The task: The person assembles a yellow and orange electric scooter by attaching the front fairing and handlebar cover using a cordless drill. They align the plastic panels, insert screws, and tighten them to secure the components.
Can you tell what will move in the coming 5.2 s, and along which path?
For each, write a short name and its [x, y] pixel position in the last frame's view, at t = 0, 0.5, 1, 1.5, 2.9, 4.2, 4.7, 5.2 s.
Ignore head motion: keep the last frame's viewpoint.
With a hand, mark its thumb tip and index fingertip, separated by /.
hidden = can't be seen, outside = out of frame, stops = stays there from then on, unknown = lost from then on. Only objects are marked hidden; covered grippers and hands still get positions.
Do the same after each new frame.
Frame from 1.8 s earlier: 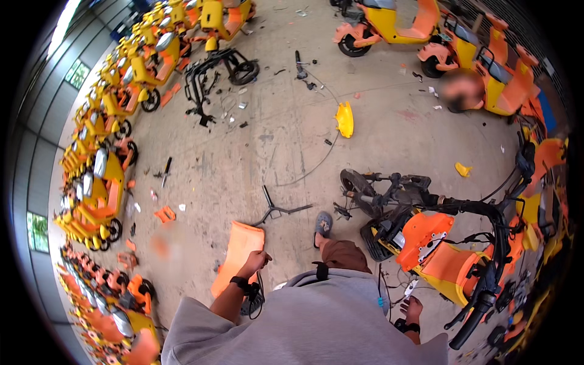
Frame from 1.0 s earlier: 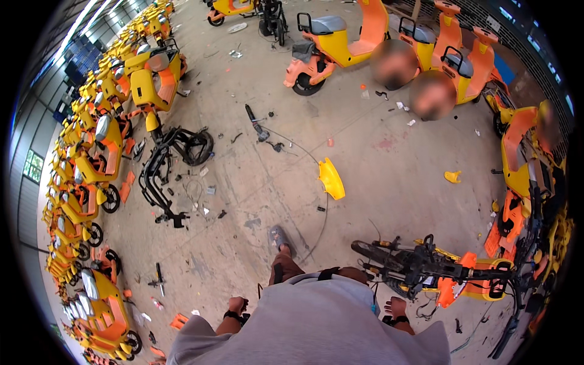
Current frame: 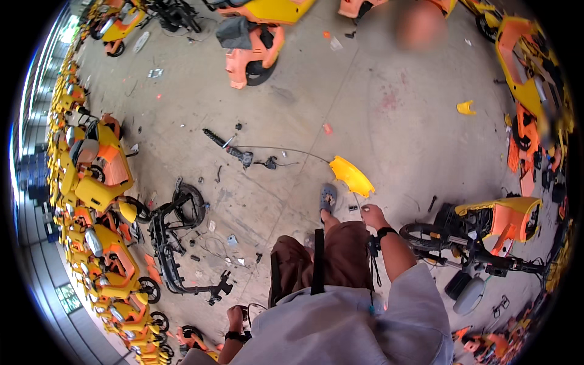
curved yellow plastic fairing: [351, 176] [349, 176] [350, 175] [382, 276] [391, 339] [503, 293] [473, 325] [466, 351]
orange handlebar cover with black oval: [504, 242] [504, 242] [504, 242] [504, 242] [504, 242] [504, 242] [496, 250] [468, 223]
left hand: [240, 307]/[247, 308] [231, 289]/[237, 291] [221, 260]/[227, 260] [220, 210]/[227, 214] [428, 289]/[430, 290] [494, 310]/[491, 293] [470, 346]/[472, 319] outside/[463, 350]
right hand: [362, 212]/[362, 211] [352, 173]/[358, 165] [350, 180]/[363, 176] [386, 284]/[395, 283] [375, 352]/[376, 350] [507, 305]/[508, 297] [508, 284]/[505, 277] [494, 244]/[492, 239]

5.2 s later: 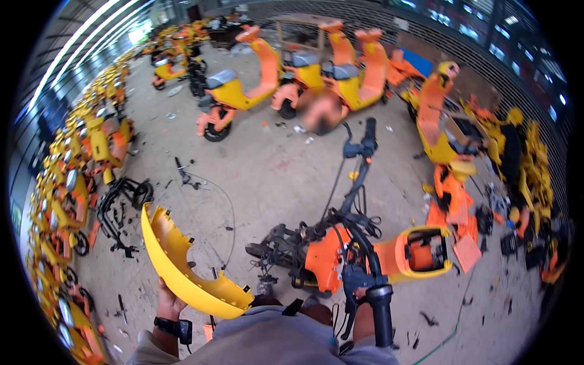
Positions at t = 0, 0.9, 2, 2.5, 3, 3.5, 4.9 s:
curved yellow plastic fairing: [187, 272] [197, 302] [211, 284] [199, 290] [217, 274] [236, 260] [265, 227]
orange handlebar cover with black oval: [327, 257] [323, 260] [401, 264] [410, 236] [395, 226] [391, 216] [389, 215]
left hand: [160, 279]/[181, 260] [166, 311]/[188, 284] [187, 289]/[207, 268] [175, 297]/[195, 276] [189, 283]/[211, 264] [203, 262]/[226, 244] [238, 220]/[269, 220]
right hand: [346, 268]/[348, 268] [321, 274]/[318, 276] [418, 276]/[414, 274] [423, 244]/[433, 231] [400, 236]/[417, 219] [379, 223]/[405, 204] [366, 229]/[398, 202]

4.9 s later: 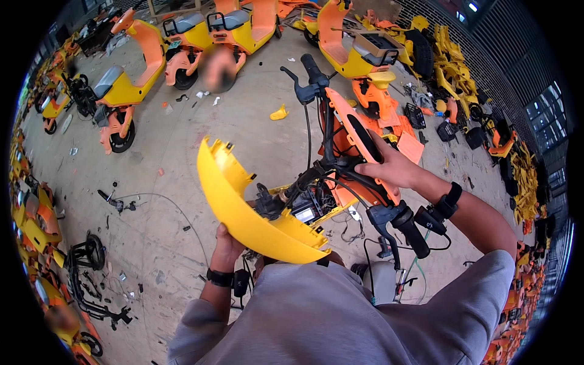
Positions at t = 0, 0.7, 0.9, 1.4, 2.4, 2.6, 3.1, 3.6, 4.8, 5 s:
curved yellow plastic fairing: [248, 214] [296, 177] [294, 179] [258, 206] [263, 200] [266, 205] stops
left hand: [221, 225]/[245, 204] [274, 173]/[291, 171] [269, 175]/[290, 171] [231, 205]/[260, 189] [246, 204]/[247, 213] [244, 205]/[245, 217] [229, 209]/[229, 212] [249, 214]/[258, 210] [343, 229]/[335, 225] [336, 233]/[333, 231]
right hand: [359, 168]/[369, 130] [356, 170]/[370, 133] [355, 169]/[368, 133] [363, 157]/[372, 135] [374, 173]/[374, 138] [371, 171]/[370, 136] [374, 167]/[378, 138] [422, 161]/[405, 155] [322, 219]/[316, 221] [325, 213]/[320, 214]

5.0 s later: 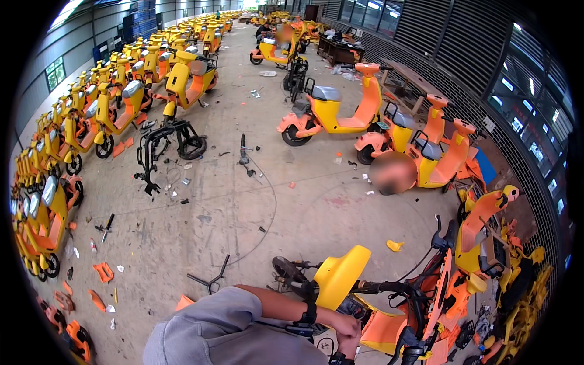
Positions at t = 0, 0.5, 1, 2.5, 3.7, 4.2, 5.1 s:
left hand: [354, 335]/[352, 334] [257, 177]/[250, 161] [280, 121]/[269, 101] [384, 302]/[386, 304] [402, 307]/[394, 312] [396, 312]/[394, 309] [338, 264]/[335, 250]
right hand: [357, 322]/[354, 320] [358, 352]/[356, 353] [358, 352]/[353, 352] [392, 313]/[391, 315] [410, 317]/[412, 314] [405, 318]/[413, 317] [402, 311]/[399, 311]

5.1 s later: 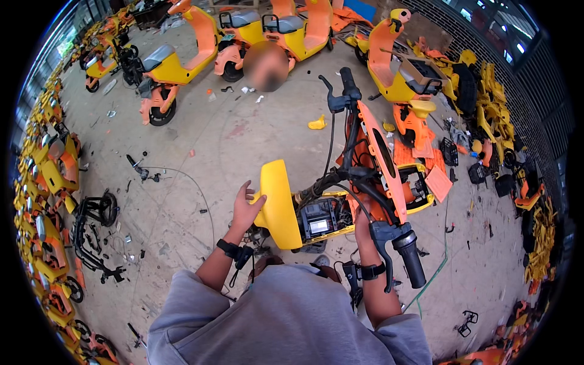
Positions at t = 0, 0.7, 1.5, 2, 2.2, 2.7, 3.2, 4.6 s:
curved yellow plastic fairing: [279, 204] [260, 200] [268, 199] [300, 195] [308, 186] [324, 180] [322, 181] [320, 163]
left hand: [267, 197]/[254, 186] [256, 205]/[244, 194] [252, 196]/[266, 191] [279, 193]/[291, 189] [293, 187]/[299, 179] [309, 178]/[313, 169] [308, 179]/[310, 170] [302, 158]/[312, 162]
right hand: [364, 197]/[361, 198] [373, 192]/[367, 200] [371, 192]/[367, 202] [363, 200]/[360, 198] [359, 200]/[359, 196] [352, 204]/[357, 193] [355, 200]/[351, 196] [360, 216]/[360, 209]

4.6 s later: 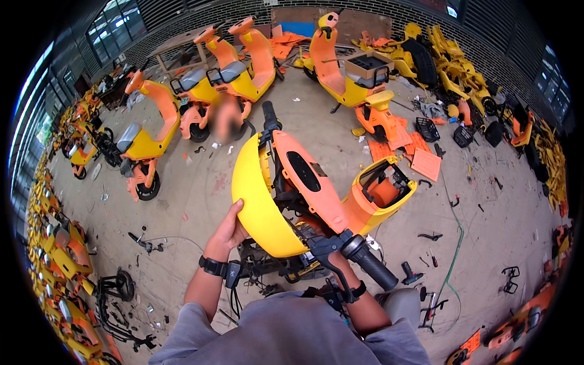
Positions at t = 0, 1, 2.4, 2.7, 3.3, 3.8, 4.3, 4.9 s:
curved yellow plastic fairing: [259, 199] [255, 204] [250, 223] [242, 219] [230, 226] [251, 220] [280, 203] [283, 202]
orange handlebar cover with black oval: [308, 179] [326, 205] [322, 230] [298, 275] [303, 265] [327, 245] [354, 262] [363, 237]
left hand: [241, 200]/[256, 199] [235, 203]/[254, 202] [224, 223]/[250, 216] [217, 218]/[242, 214] [209, 222]/[230, 220] [230, 221]/[246, 221] [256, 204]/[268, 205] [258, 203]/[264, 200]
right hand: [316, 234]/[316, 227] [331, 234]/[327, 228] [339, 239]/[333, 241] [332, 237]/[332, 232] [322, 254]/[323, 249] [348, 260]/[348, 261] [372, 274]/[371, 274] [385, 262]/[385, 265]

